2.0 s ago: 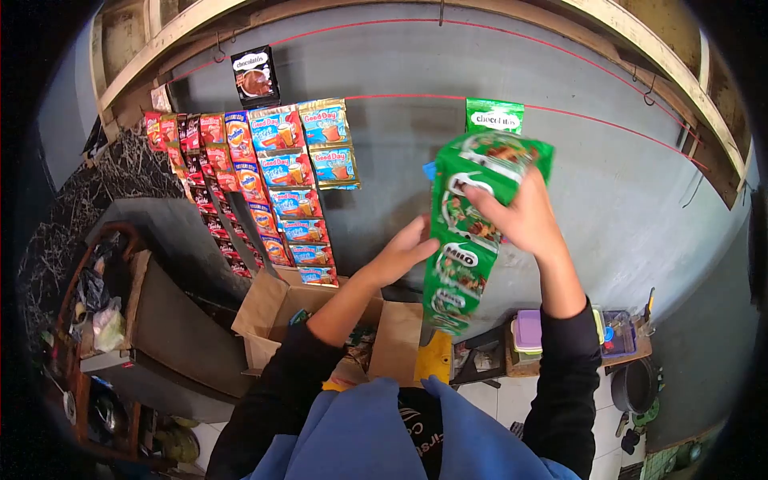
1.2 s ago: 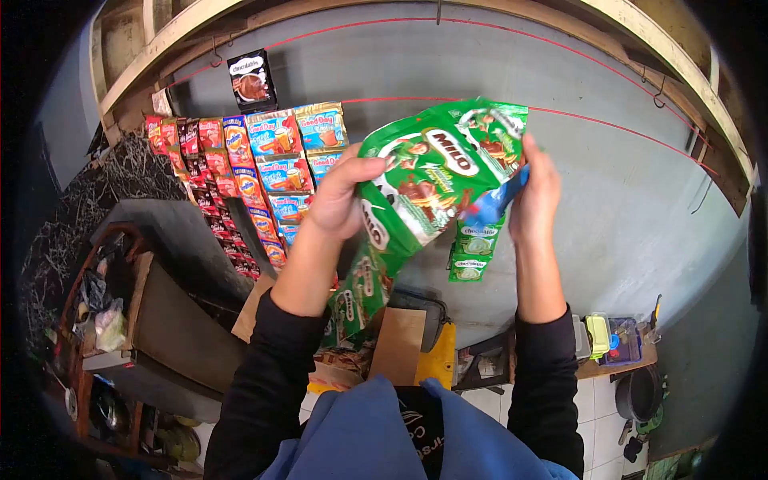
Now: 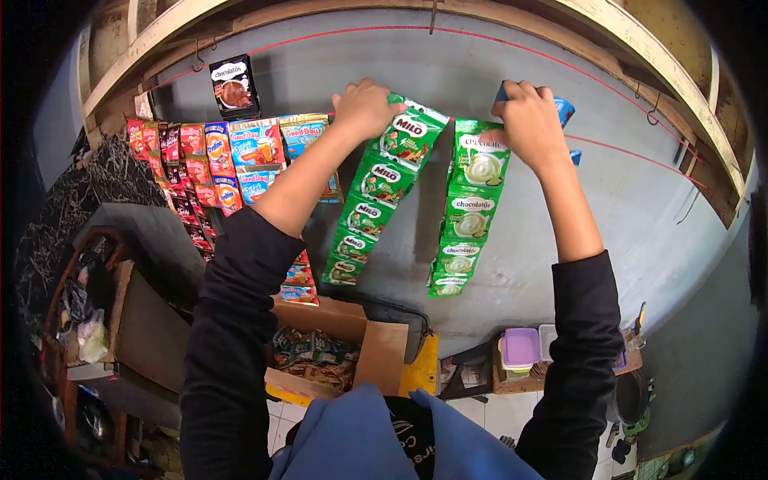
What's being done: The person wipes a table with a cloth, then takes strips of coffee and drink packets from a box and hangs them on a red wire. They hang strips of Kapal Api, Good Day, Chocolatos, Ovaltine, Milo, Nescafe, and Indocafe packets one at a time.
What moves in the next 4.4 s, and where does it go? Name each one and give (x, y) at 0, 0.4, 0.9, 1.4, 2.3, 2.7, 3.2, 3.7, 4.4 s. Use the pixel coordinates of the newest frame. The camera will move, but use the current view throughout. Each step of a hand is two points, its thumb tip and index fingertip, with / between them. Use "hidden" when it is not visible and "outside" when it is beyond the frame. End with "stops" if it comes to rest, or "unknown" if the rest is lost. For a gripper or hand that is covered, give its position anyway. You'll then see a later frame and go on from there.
green Milo packet strip: (382, 190) (418, 206) (411, 214) (403, 196) (408, 220) stops
blue Nescafe packet strip: (557, 114) (550, 110) (556, 119) (558, 115) (559, 118) (430, 127) (372, 130) (384, 166) (387, 167)
left hand: (405, 112)/(386, 94) (410, 124)/(412, 115) (405, 157)/(384, 151) (389, 114)/(394, 117) (417, 132)/(404, 106) (383, 103)/(394, 107) (327, 121)/(328, 101) (345, 161)/(347, 156) (340, 201)/(346, 195)
right hand: (492, 135)/(504, 114) (495, 117)/(495, 117) (502, 120)/(502, 122) (501, 115)/(501, 117) (500, 118)/(503, 121) (408, 104)/(408, 51) (325, 89)/(327, 61) (372, 113)/(369, 108) (344, 123)/(352, 105)

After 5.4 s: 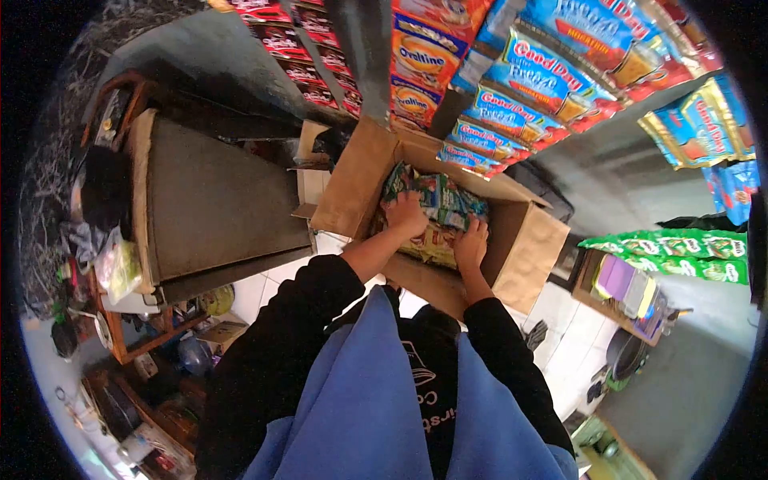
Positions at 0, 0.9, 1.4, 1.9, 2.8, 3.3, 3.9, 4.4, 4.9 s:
teal ABC Iced packet strip: (438, 198) (441, 203) (428, 212) (418, 168) (614, 340) (644, 382) (663, 348) (665, 367) (681, 362)
gold Indocafe Coffeemix packet strip: hidden hidden (480, 234) (487, 268) (595, 416) (648, 424) (655, 422) (650, 411) (667, 404)
left hand: (423, 215)/(414, 196) (427, 191)/(424, 192) (399, 181)/(397, 179) (382, 178)/(392, 164) (706, 355)/(702, 385) (674, 427)/(668, 443) (700, 338)/(687, 335) (697, 414)/(726, 360) (674, 396)/(709, 379)
right hand: (462, 232)/(471, 217) (470, 233)/(472, 227) (487, 243)/(498, 230) (509, 289)/(508, 289) (634, 399)/(627, 393) (679, 406)/(677, 402) (675, 408)/(671, 409) (673, 404)/(669, 398) (697, 392)/(693, 390)

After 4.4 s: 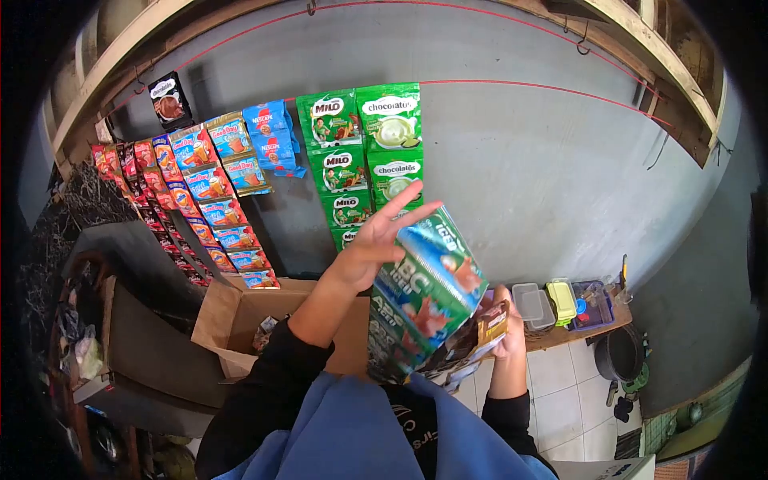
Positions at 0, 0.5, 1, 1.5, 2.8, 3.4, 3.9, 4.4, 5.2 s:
teal ABC Iced packet strip: (422, 288) (448, 268) (493, 176) (479, 181) (453, 166) (450, 178) (445, 170) stops
gold Indocafe Coffeemix packet strip: (474, 340) (486, 310) (536, 172) (516, 172) (516, 173) (492, 166) (458, 179) (312, 249) (106, 218)
left hand: (408, 246)/(425, 189) (409, 285)/(422, 222) (442, 227)/(444, 221) (469, 226)/(475, 220) (467, 63)/(455, 67) (433, 101)/(431, 88) (446, 152)/(449, 172) (217, 198)/(253, 177) (123, 300)/(144, 284)
right hand: (502, 302)/(499, 307) (516, 256)/(510, 263) (554, 80)/(538, 69) (557, 82)/(540, 76) (534, 77)/(522, 82) (504, 84)/(494, 93) (499, 85)/(502, 92) (318, 277)/(305, 237) (102, 201)/(109, 179)

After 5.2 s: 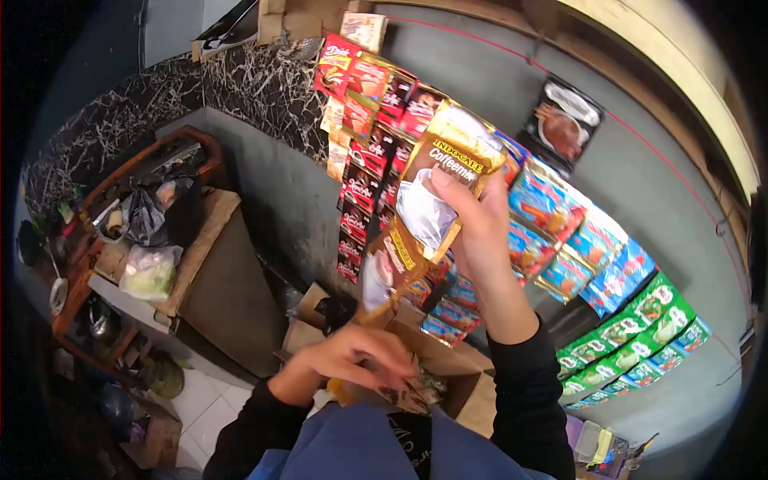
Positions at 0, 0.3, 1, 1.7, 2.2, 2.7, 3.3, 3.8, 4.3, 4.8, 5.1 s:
gold Indocafe Coffeemix packet strip: (422, 210) (338, 133) (371, 141) (378, 89) (428, 36) (455, 47) (428, 55) (397, 43) (380, 43) stops
left hand: (384, 368)/(426, 352) (236, 159)/(264, 137) (364, 14)/(385, 22) outside outside (416, 15)/(413, 0) (421, 29)/(427, 11) (386, 40)/(391, 23) (344, 53)/(351, 42) (369, 66)/(371, 52) (360, 60)/(367, 48)
right hand: (452, 182)/(469, 150) (376, 56)/(394, 23) (482, 12)/(476, 34) (378, 133)/(384, 129) (497, 78)/(493, 73) (505, 95)/(512, 89) (457, 71)/(468, 71) (406, 41)/(424, 49) (393, 70)/(406, 70) (392, 63)/(403, 62) (408, 80)/(417, 80)

